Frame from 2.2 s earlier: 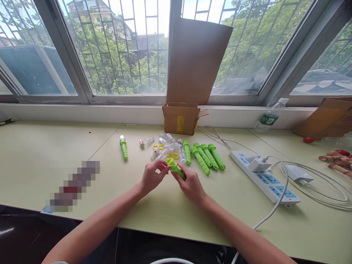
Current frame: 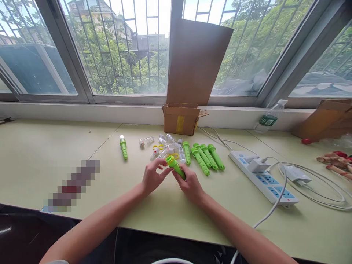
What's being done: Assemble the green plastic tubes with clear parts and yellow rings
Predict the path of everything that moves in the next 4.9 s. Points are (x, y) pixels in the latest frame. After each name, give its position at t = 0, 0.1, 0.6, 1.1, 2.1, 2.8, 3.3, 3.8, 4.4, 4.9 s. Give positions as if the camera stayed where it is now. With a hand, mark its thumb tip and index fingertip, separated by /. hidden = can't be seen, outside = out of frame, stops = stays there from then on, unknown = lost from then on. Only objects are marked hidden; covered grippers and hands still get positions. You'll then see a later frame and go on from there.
green plastic tube with yellow ring: (177, 167) (177, 167) (178, 168) (178, 168) (176, 166) (176, 169) (178, 174) (175, 167) (178, 174) (176, 168)
right hand: (174, 173)/(174, 170) (175, 173)/(174, 172) (175, 173)/(173, 175) (174, 176)/(178, 175) (175, 172)/(173, 174) (173, 174)/(177, 174) (175, 173)/(177, 177) (174, 172)/(176, 179) (177, 170)/(175, 175) (174, 173)/(175, 176)

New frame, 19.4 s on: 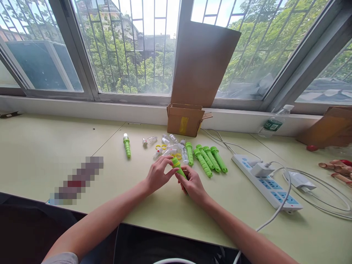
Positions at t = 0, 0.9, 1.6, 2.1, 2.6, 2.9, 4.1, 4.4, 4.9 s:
green plastic tube with yellow ring: (180, 170) (179, 170) (181, 176) (181, 176) (180, 175) (180, 176) (182, 179) stops

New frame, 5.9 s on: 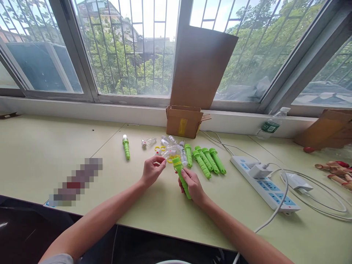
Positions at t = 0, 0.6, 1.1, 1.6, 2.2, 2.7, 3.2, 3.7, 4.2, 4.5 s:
green plastic tube with yellow ring: (182, 177) (184, 175) (188, 163) (187, 159) (189, 158) (190, 158) (187, 160) stops
left hand: (167, 162)/(166, 162) (169, 165)/(170, 165) (172, 168)/(170, 169) (172, 173)/(169, 175) (163, 161)/(164, 160) (164, 165)/(165, 162) (165, 169)/(167, 165) (166, 169)/(168, 163) (166, 170)/(170, 162) (167, 169)/(164, 156)
right hand: (181, 170)/(177, 173) (185, 167)/(179, 170) (187, 156)/(182, 161) (187, 162)/(186, 167) (188, 162)/(187, 154) (188, 161)/(188, 154) (186, 163)/(186, 156) stops

